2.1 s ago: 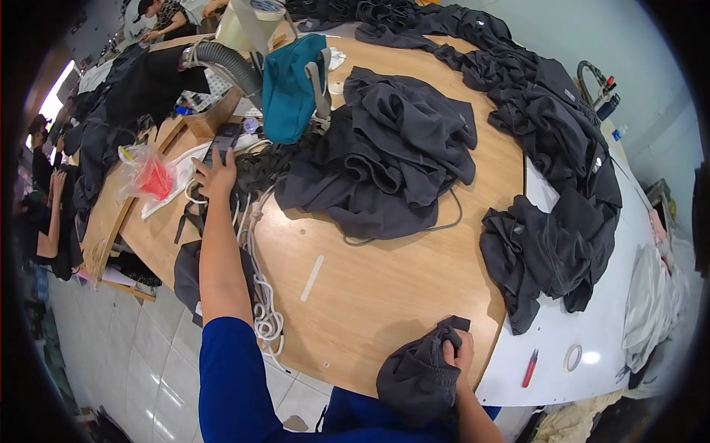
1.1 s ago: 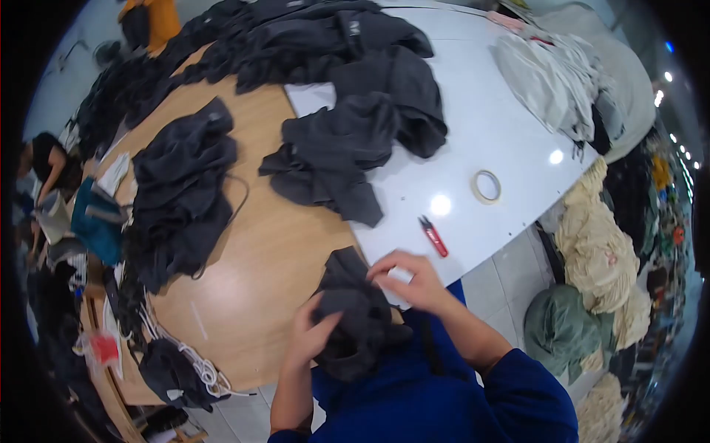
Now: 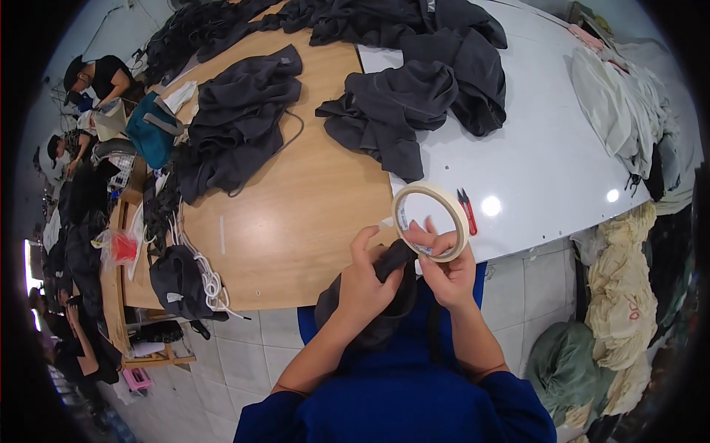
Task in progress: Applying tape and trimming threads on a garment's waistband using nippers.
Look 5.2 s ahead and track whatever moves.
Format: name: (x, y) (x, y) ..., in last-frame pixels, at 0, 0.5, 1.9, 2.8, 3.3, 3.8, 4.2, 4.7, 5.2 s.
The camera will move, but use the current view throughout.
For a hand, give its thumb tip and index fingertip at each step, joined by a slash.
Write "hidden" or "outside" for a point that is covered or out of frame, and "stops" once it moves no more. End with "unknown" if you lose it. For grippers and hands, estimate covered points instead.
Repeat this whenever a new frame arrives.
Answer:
dark gray shorts: (377, 305) (359, 310) (352, 309) (358, 312) (362, 316) (365, 315) (362, 317) stops
roll of cream tape: (430, 221) (409, 266) (447, 231) (408, 250) (365, 259) (377, 259) (377, 263) (385, 266) (399, 235)
left hand: (399, 265)/(369, 225) (393, 264)/(382, 219) (378, 308)/(403, 288) (406, 313)/(417, 273) (410, 299)/(418, 282) (413, 289)/(413, 282) (406, 287)/(410, 287) (414, 306)/(418, 304) (410, 299)/(410, 300)
right hand: (422, 258)/(433, 250) (408, 281)/(416, 281) (444, 273)/(463, 253) (415, 276)/(412, 253) (407, 279)/(398, 265) (412, 286)/(419, 272) (409, 297)/(410, 276) (416, 285)/(415, 287) (427, 254)/(423, 256)

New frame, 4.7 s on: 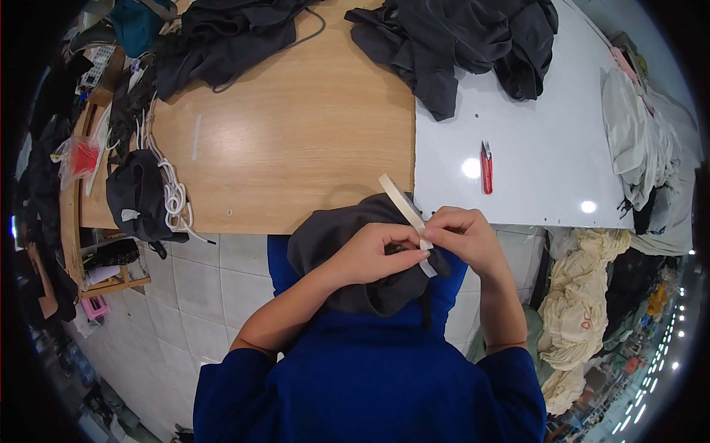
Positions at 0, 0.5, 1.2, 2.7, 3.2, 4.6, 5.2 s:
roll of cream tape: (402, 204) (424, 171) (396, 185) (390, 263) (390, 249) (436, 245) (401, 204)
left hand: (422, 257)/(424, 256) (416, 247)/(414, 248) (428, 252)/(423, 251) (410, 251)/(401, 251) (399, 231)/(385, 192) (388, 228)/(390, 216) (382, 227)/(376, 207)
right hand: (427, 233)/(424, 235) (444, 201)/(438, 202) (421, 213)/(418, 213) (433, 271)/(432, 268) (439, 239)/(433, 220) (442, 228)/(434, 212) (394, 237)/(392, 225)

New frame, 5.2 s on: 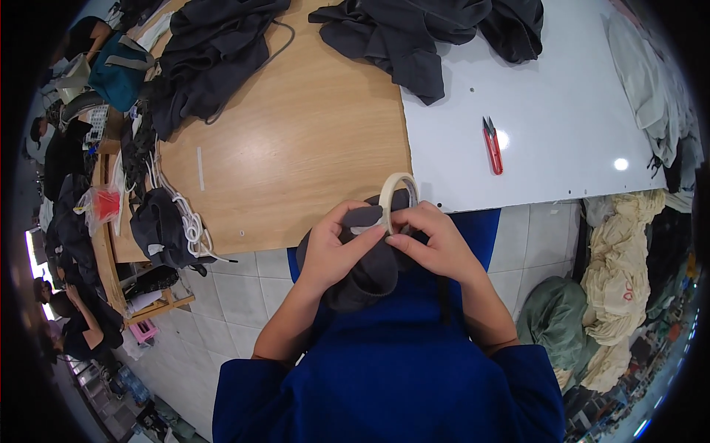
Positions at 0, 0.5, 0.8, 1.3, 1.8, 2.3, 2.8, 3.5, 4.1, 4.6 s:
roll of cream tape: (399, 202) (393, 189) (412, 204) (358, 196) (353, 194) (364, 180) (369, 189) (370, 197) (364, 190) (366, 183)
red thread nippers: (493, 146) (493, 146) (493, 146) (493, 146) (477, 145) (382, 241) (371, 239) (374, 232) (461, 161) (454, 148)
left hand: (380, 230)/(373, 210) (355, 231)/(348, 209) (362, 230)/(350, 213) (348, 220)/(333, 207) (343, 224)/(332, 197) (346, 239)/(323, 181) (351, 244)/(320, 172) (352, 240)/(326, 165) (348, 229)/(332, 170) (349, 225)/(331, 168)
right hand: (396, 237)/(392, 225) (397, 230)/(399, 219) (400, 220)/(404, 209) (404, 215)/(403, 199) (482, 152)/(483, 137) (392, 245)/(380, 235) (383, 240)/(373, 244) (385, 231)/(376, 234) (451, 170)/(459, 151) (394, 196)/(395, 174)

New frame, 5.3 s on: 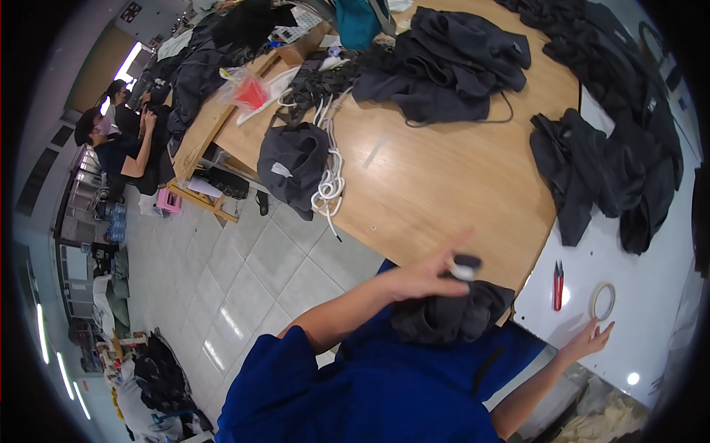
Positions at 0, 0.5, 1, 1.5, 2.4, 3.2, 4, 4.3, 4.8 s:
dark gray shorts: (453, 312) (316, 131) (326, 110) (337, 109) stops
red thread nippers: (558, 287) (558, 287) (558, 287) (557, 269) (559, 305) (537, 308) (539, 319) (487, 346) (545, 356)
dark gray shorts: (562, 183) (562, 183) (562, 183) (562, 183) (446, 237) (490, 231) (511, 239) (510, 243) (515, 248)
left hand: (457, 288)/(463, 224) (252, 145)/(246, 144) (275, 112)/(266, 123) (543, 196)/(543, 186) (408, 224)/(412, 216) (431, 227)/(433, 191) (495, 248)/(529, 266) (491, 245)/(523, 270) (498, 285)/(512, 276)
right hand: (598, 320)/(612, 321) (593, 318)/(608, 316) (562, 300)/(581, 292) (551, 275)/(562, 269) (543, 290)/(545, 305) (521, 298)/(524, 305) (522, 305)/(538, 282) (484, 327)/(482, 316) (506, 359)/(531, 324)

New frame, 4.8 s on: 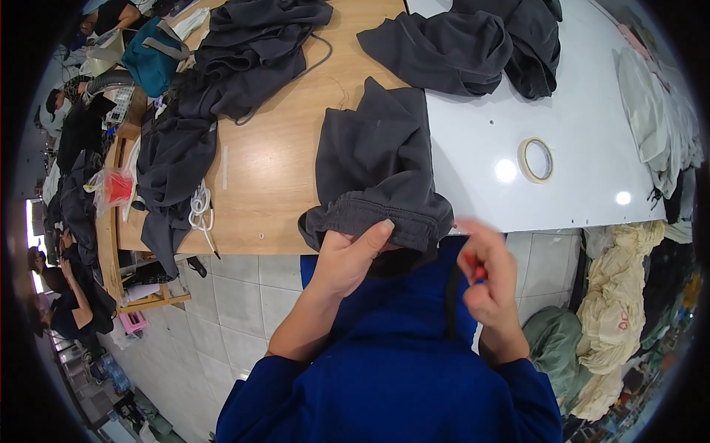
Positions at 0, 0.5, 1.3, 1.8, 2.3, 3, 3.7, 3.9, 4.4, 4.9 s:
red thread nippers: (479, 272) (458, 260) (437, 281) (426, 293) (457, 250) (448, 248) (468, 261) (464, 262) (463, 264) (446, 284)
left hand: (382, 225)/(396, 205) (398, 233)/(402, 212) (392, 230)/(405, 221) (383, 218)/(404, 207) (394, 229)/(406, 220) (396, 238)/(409, 227) (404, 248)/(409, 220) (405, 247)/(407, 218) (405, 254)/(407, 225) (404, 254)/(405, 225)
right hand: (439, 296)/(446, 243) (437, 255)/(451, 223) (423, 264)/(430, 239) (402, 282)/(427, 268) (434, 250)/(451, 224) (432, 251)/(443, 234) (448, 258)/(461, 239) (444, 260)/(457, 241) (445, 261)/(459, 242) (436, 289)/(445, 265)

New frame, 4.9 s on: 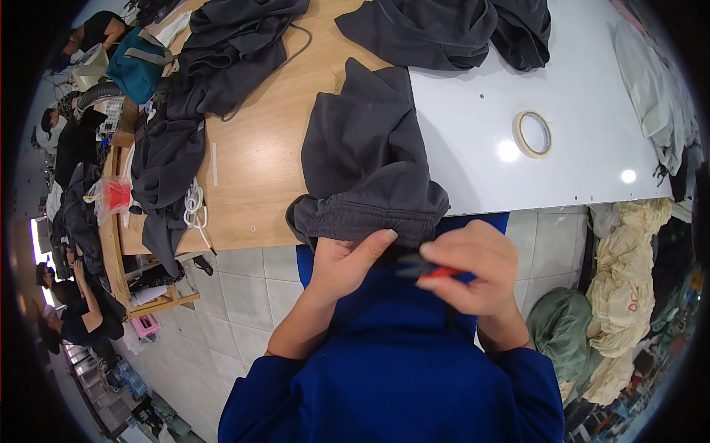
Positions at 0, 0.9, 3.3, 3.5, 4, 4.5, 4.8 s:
red thread nippers: (433, 269) (448, 239) (447, 234) (441, 314) (435, 309) (450, 246) (445, 244)
right hand: (424, 274)/(430, 249) (438, 240)/(446, 223) (413, 255)/(428, 204) (403, 314)/(412, 283) (400, 295)/(413, 262) (430, 249)/(443, 220) (425, 249)/(436, 219)

